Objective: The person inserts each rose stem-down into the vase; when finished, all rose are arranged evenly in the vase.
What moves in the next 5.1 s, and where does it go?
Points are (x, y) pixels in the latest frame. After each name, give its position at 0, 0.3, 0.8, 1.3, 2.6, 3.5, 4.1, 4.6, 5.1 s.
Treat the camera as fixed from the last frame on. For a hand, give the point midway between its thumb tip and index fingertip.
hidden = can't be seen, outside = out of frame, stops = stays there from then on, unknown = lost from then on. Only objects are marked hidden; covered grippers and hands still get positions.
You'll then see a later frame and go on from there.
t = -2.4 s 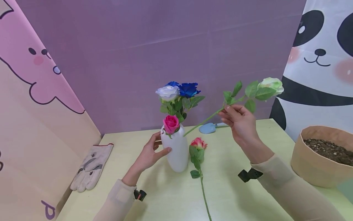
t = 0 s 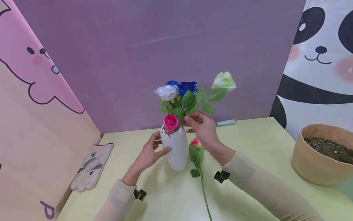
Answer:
pale green rose: (211, 96) (213, 96) (204, 92) (196, 95) (198, 100) stops
right hand: (192, 117) (193, 115) (192, 116) (188, 122) (192, 129) (204, 149) (205, 160) (206, 170) (206, 172)

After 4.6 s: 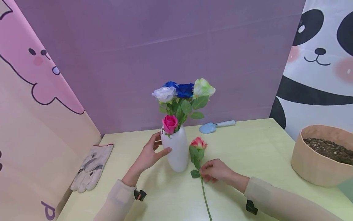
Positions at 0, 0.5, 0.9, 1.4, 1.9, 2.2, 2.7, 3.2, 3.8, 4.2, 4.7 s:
coral pink rose: (198, 162) (197, 162) (197, 162) (199, 162) (202, 157) (204, 150) (209, 137) (218, 129) (233, 117) (239, 112) (249, 107)
right hand: (206, 170) (206, 173) (205, 173) (208, 172) (209, 168) (211, 160) (214, 149) (218, 139) (226, 129) (230, 121) (236, 114)

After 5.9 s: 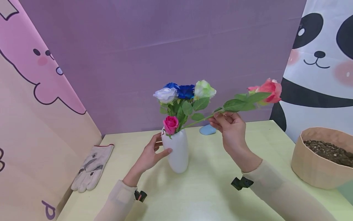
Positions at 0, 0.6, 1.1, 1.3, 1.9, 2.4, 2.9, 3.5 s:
coral pink rose: (238, 104) (224, 101) (215, 98) (212, 97) (205, 97) (197, 96) (192, 97) (190, 99)
right hand: (223, 114) (209, 116) (202, 115) (199, 116) (195, 117) (191, 118) (189, 121) (188, 121)

